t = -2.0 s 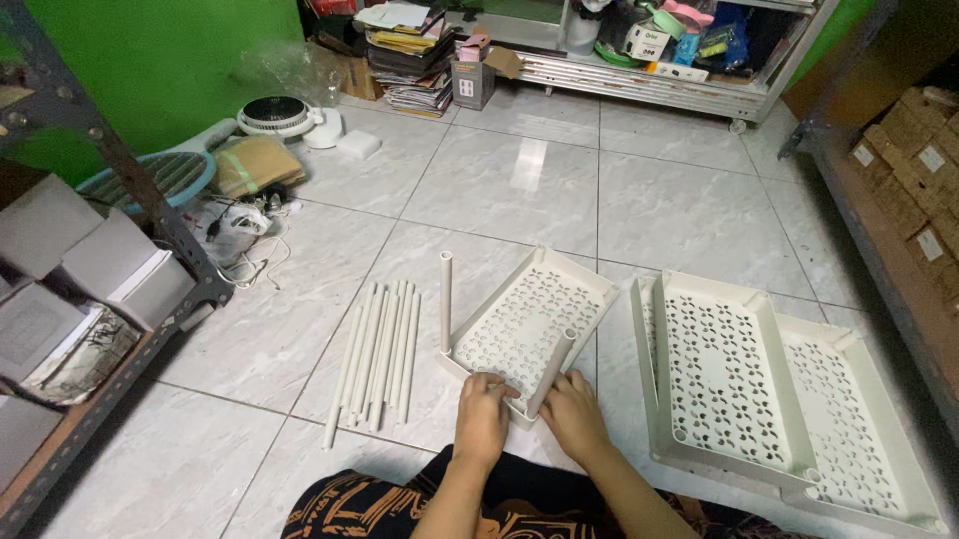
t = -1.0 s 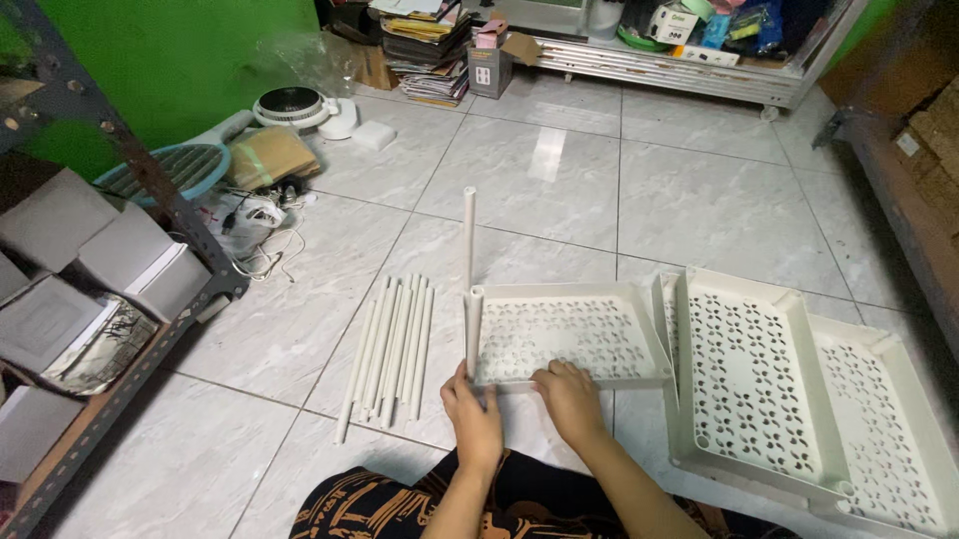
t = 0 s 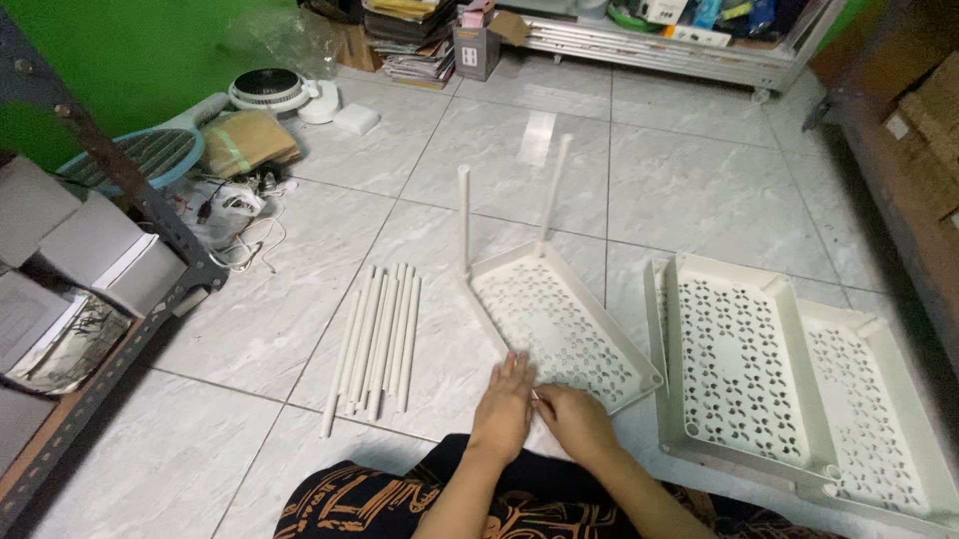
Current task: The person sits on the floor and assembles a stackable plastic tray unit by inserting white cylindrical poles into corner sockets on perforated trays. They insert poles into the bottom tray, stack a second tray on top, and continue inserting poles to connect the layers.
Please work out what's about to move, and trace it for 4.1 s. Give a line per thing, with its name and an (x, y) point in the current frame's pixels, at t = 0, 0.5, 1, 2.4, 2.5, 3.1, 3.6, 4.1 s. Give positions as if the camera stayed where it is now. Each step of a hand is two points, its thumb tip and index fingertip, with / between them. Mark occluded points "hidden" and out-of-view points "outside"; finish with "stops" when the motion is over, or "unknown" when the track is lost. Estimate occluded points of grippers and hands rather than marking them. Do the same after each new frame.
white perforated tray with poles: (554, 326) (540, 338) (535, 338) (535, 338) (534, 338) (544, 337) (539, 338) (548, 337)
white cylindrical pole: hidden hidden hidden (515, 323) (526, 324) (513, 342) (488, 358) (497, 359)
left hand: (522, 401)/(531, 364) (477, 379)/(495, 346) (365, 361)/(368, 338) (449, 400)/(465, 368) (462, 403)/(481, 378) (480, 391)/(489, 370) (475, 388)/(489, 363) (484, 396)/(499, 370)
right hand: (537, 405)/(538, 397) (522, 433)/(527, 430) (465, 374)/(465, 359) (494, 347)/(493, 329) (504, 353)/(506, 334) (491, 378)/(492, 363) (472, 399)/(473, 380) (499, 360)/(493, 351)

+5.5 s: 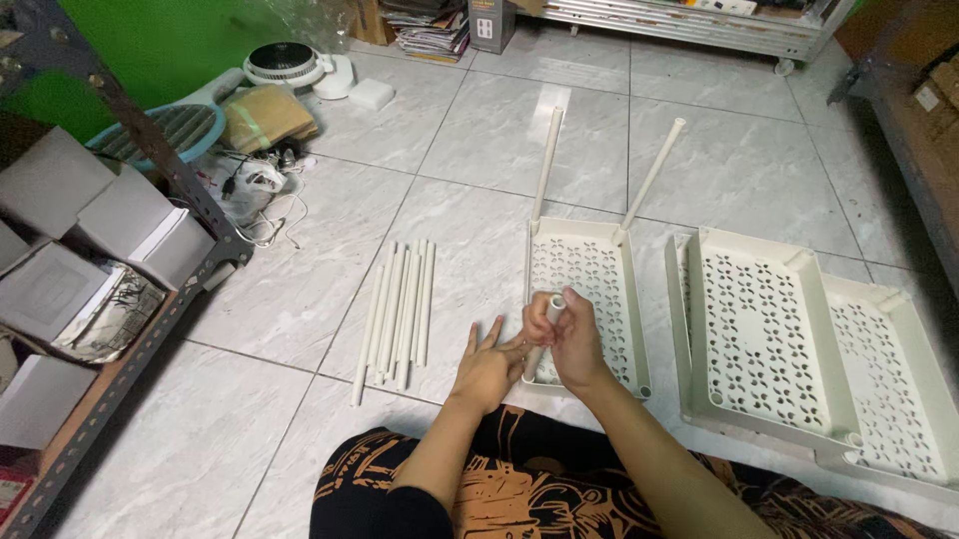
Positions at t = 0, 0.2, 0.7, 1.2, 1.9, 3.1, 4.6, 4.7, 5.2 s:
white cylindrical pole: (544, 335) (547, 336) (541, 338) (539, 339) (548, 333) (537, 333) (532, 316) stops
white cylindrical pole: hidden hidden hidden hidden hidden hidden (421, 317) (422, 306) (485, 192)
left hand: (521, 369)/(532, 348) (519, 369)/(535, 347) (521, 369)/(530, 353) (520, 369)/(530, 353) (526, 367)/(538, 341) (519, 368)/(530, 346) (407, 346)/(394, 320) (404, 346)/(393, 318) (479, 317)/(482, 288)
right hand: (568, 289)/(553, 329) (570, 289)/(560, 334) (546, 304)/(528, 331) (518, 312)/(540, 335) (536, 308)/(537, 329) (516, 310)/(539, 325) (415, 326)/(432, 323) (419, 316)/(432, 312) (489, 254)/(495, 234)

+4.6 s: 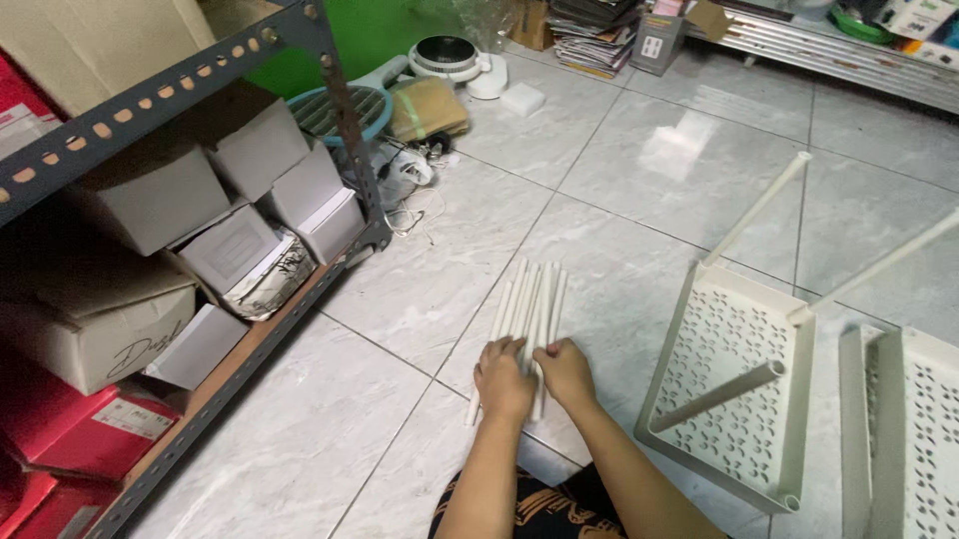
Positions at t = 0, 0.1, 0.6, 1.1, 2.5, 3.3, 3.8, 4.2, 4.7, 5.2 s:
white cylindrical pole: (542, 341) (551, 332) (797, 274) outside (895, 481) (940, 500) outside (933, 498) outside (933, 500)
left hand: (531, 371)/(521, 340) (532, 371)/(525, 338) (678, 385)/(684, 352) (798, 488)/(824, 470) (733, 480)/(742, 482) stops
right hand: (536, 350)/(551, 350) (546, 342)/(558, 340) (715, 321)/(723, 299) (911, 453)/(924, 421) (816, 494)/(812, 466) (865, 475)/(872, 459) (876, 459)/(868, 450) (848, 433)/(885, 473) (884, 445)/(886, 455) (840, 436)/(869, 474)

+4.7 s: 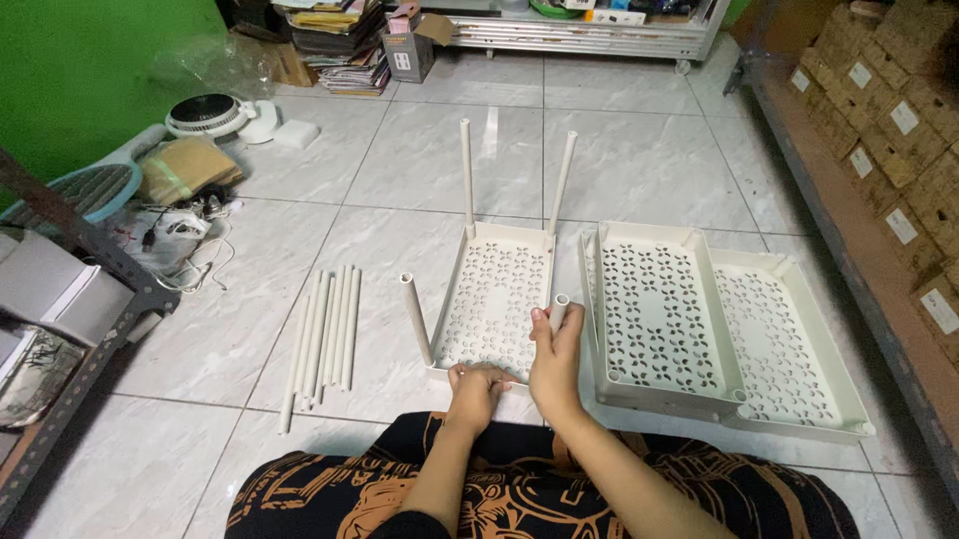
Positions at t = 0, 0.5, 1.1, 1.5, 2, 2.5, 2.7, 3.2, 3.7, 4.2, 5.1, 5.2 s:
white perforated tray with poles: (496, 301) (494, 303) (496, 303) (495, 303) (493, 306) (516, 343) stops
white perforated tray: (659, 311) (659, 311) (659, 311) (659, 311) (659, 311) (659, 311) (659, 311) (653, 316) (673, 293) (675, 163) (505, 180) (498, 181)
left hand: (506, 386)/(514, 386) (507, 388)/(516, 386) (505, 388)/(513, 386) (507, 386)/(514, 385) (508, 391)/(514, 390) (556, 374)/(551, 365) (638, 366)/(631, 349) (612, 369)/(611, 329) (614, 340)/(622, 297) (590, 241)/(587, 177) (524, 297)/(508, 268) (534, 303)/(527, 267)
right hand: (539, 314)/(546, 320) (530, 319)/(551, 338) (535, 317)/(537, 329) (526, 315)/(545, 336) (528, 323)/(551, 337) (555, 327)/(564, 300) (616, 312)/(627, 294) (715, 360)/(717, 326) (739, 355)/(748, 315) (738, 289)/(767, 224) (588, 248)/(596, 221) (585, 246)/(594, 221)

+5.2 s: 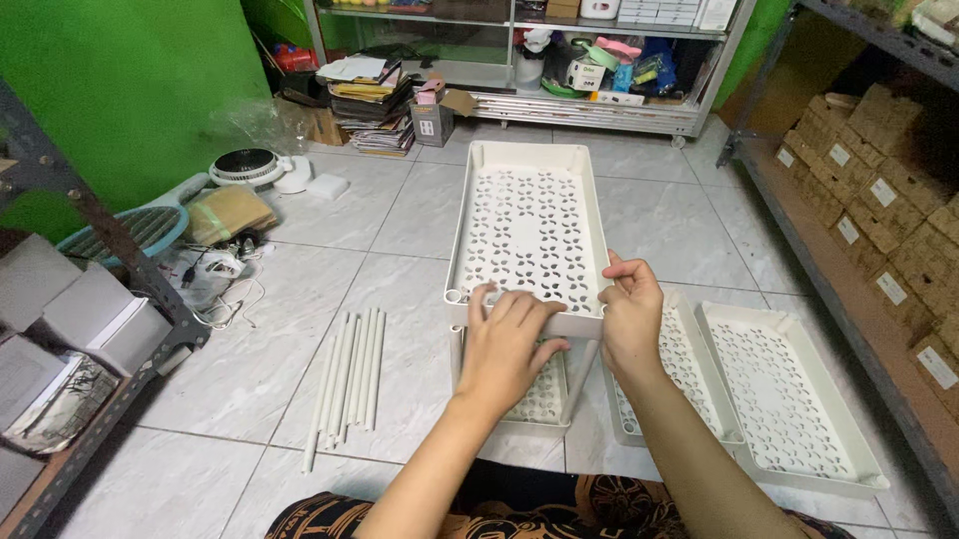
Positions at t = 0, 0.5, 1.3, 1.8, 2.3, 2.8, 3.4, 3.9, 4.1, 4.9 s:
white cylindrical pole: (456, 356) (456, 356) (456, 356) (456, 356) (456, 356) hidden hidden hidden hidden (487, 393)
white cylindrical pole: (580, 382) (580, 382) (574, 381) (582, 377) (575, 382) (572, 389) (571, 394) (572, 394) (575, 392) (608, 370)
left hand: (561, 341)/(556, 309) (554, 329)/(556, 303) (552, 331)/(552, 305) (549, 330)/(550, 306) (553, 334)/(554, 310) (553, 340)/(554, 317) (550, 345)/(550, 321) (550, 345)/(551, 321) (537, 342)/(546, 315) (503, 333)/(513, 317)
right hand: (601, 294)/(609, 272) (608, 337)/(618, 303) (604, 308)/(591, 294) (612, 314)/(586, 296) (610, 328)/(592, 300) (609, 325)/(593, 306) (592, 317)/(587, 310) (595, 320)/(591, 308) (603, 318)/(599, 312) (635, 315)/(648, 308)

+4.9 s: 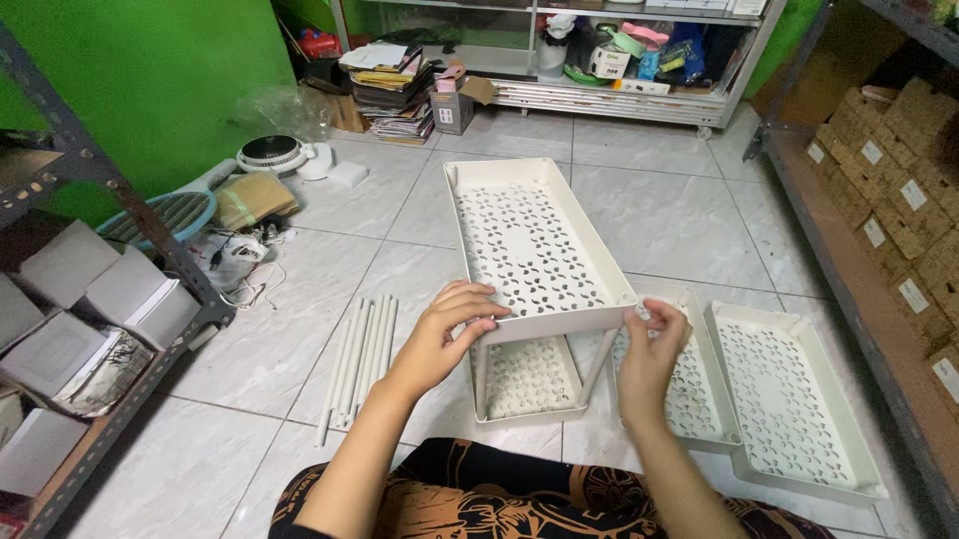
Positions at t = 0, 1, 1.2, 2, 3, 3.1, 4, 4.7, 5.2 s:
white perforated tray with poles: (527, 377) (509, 383) (509, 383) (509, 383) (506, 349) (506, 346) (497, 339) (489, 358) (493, 348)
white perforated tray: (527, 244) (525, 243) (526, 242) (525, 243) (515, 229) (512, 228) (511, 235) stops
white cylindrical pole: (481, 382) (500, 382) (501, 383) (504, 385) (550, 396) (552, 396) (603, 307) (592, 268) (591, 276)
left hand: (495, 326)/(506, 311) (509, 344)/(524, 313) (510, 344)/(514, 293) (515, 348)/(514, 314) (516, 294)/(520, 276) (505, 289)/(511, 272) (471, 299)/(480, 279) (468, 326)/(468, 308) (465, 316)/(468, 302)
right hand: (632, 311)/(646, 304) (544, 330)/(512, 329) (531, 323)/(514, 317) (528, 329)/(516, 326) (548, 308)/(531, 286) (555, 313)/(536, 292) (496, 288)/(499, 284) (532, 329)/(554, 297) (470, 345)/(503, 322)

